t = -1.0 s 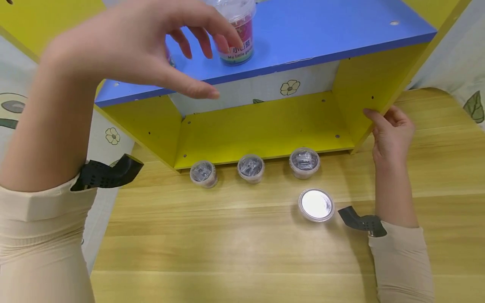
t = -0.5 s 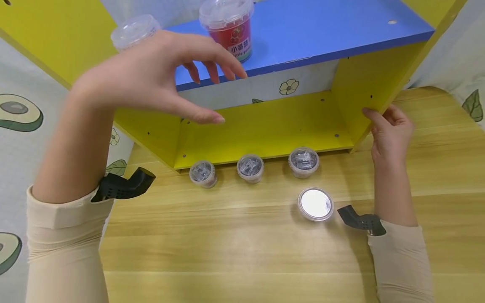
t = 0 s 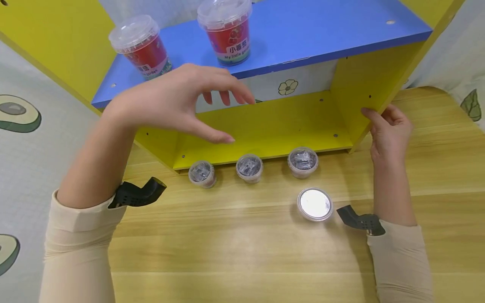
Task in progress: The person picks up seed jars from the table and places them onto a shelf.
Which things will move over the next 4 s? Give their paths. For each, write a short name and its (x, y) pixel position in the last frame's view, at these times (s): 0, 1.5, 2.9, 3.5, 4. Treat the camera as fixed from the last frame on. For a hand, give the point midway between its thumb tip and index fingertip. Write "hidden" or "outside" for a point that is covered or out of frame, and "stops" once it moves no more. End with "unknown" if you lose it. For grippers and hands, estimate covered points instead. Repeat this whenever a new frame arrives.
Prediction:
left hand: (250, 123) (276, 171) (320, 203) (334, 210) (337, 213)

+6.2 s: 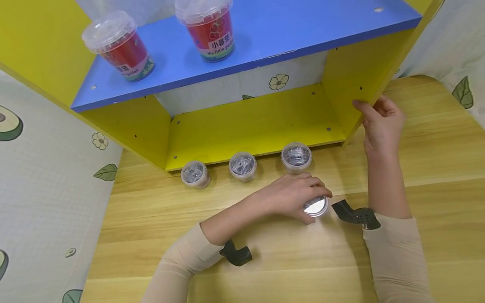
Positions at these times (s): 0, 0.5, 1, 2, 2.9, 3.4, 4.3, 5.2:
red-labeled seed jar with clear lid: (313, 204) (313, 203) (313, 203) (312, 200) (310, 195) (308, 187) (304, 164) (311, 135)
left hand: (333, 209) (333, 209) (333, 209) (331, 205) (330, 200) (328, 193) (325, 172) (336, 142)

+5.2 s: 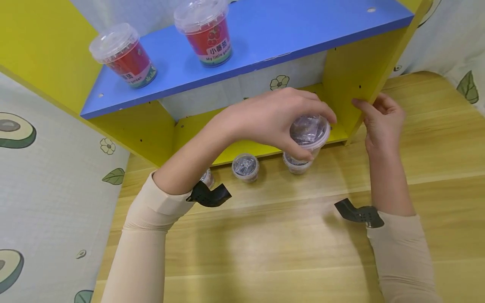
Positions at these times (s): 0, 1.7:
red-labeled seed jar with clear lid: (308, 135) (315, 95)
left hand: (334, 141) (348, 99)

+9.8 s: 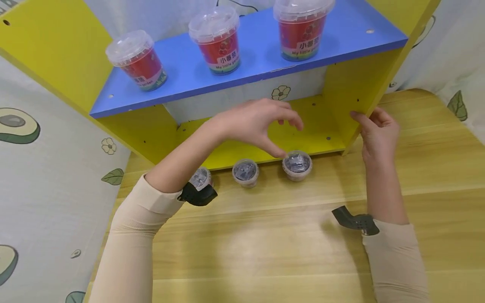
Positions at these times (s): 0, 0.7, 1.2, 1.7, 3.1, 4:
left hand: (304, 143) (307, 153) (308, 155) (311, 159) (318, 169) (318, 169)

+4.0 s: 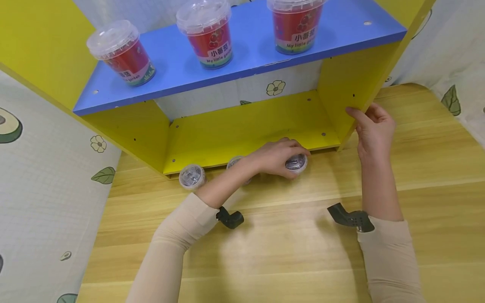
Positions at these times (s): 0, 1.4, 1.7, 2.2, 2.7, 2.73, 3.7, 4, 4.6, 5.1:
seed jar with clear lid: (294, 162) (298, 161) (298, 159) (299, 150) (298, 140) (298, 140) (299, 133) stops
left hand: (314, 166) (318, 165) (318, 163) (319, 152) (318, 142) (318, 142) (318, 134) stops

